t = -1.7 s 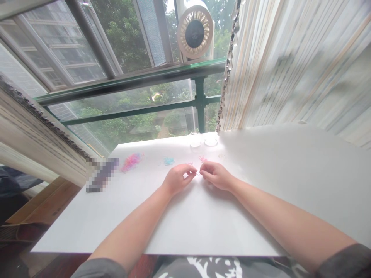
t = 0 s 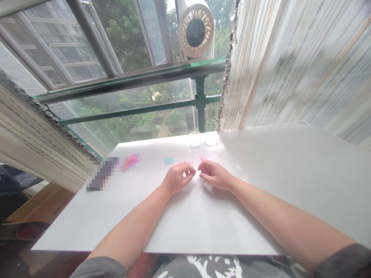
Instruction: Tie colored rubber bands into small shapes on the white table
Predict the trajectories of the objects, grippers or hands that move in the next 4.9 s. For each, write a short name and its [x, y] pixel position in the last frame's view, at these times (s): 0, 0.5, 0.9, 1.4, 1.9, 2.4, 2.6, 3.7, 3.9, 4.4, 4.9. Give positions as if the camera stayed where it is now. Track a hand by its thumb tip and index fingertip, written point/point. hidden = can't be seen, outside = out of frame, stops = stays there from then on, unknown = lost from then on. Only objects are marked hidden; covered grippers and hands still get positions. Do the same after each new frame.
bright pink rubber band: hidden hidden hidden hidden hidden hidden hidden [133, 167] [135, 166] [178, 164] [195, 173]
left hand: [192, 173]/[195, 175] [193, 174]/[195, 176] [190, 173]/[193, 174] [183, 168]/[185, 167] [183, 168]/[186, 167] [164, 161]/[168, 155] [129, 159]/[132, 153] [134, 169]/[135, 168] [136, 167]/[136, 166] [177, 165]/[179, 165] [195, 174]/[193, 174]

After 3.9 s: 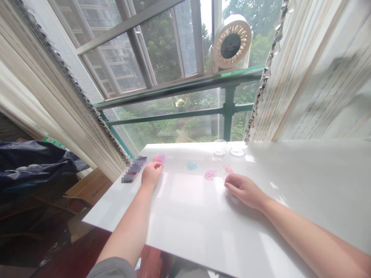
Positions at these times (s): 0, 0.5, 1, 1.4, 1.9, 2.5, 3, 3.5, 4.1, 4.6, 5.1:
bright pink rubber band: [161, 165] [203, 169] [219, 182] [221, 185] stops
left hand: [162, 166]/[162, 166] [202, 170]/[204, 171] [219, 183]/[218, 183] [222, 187]/[221, 187] stops

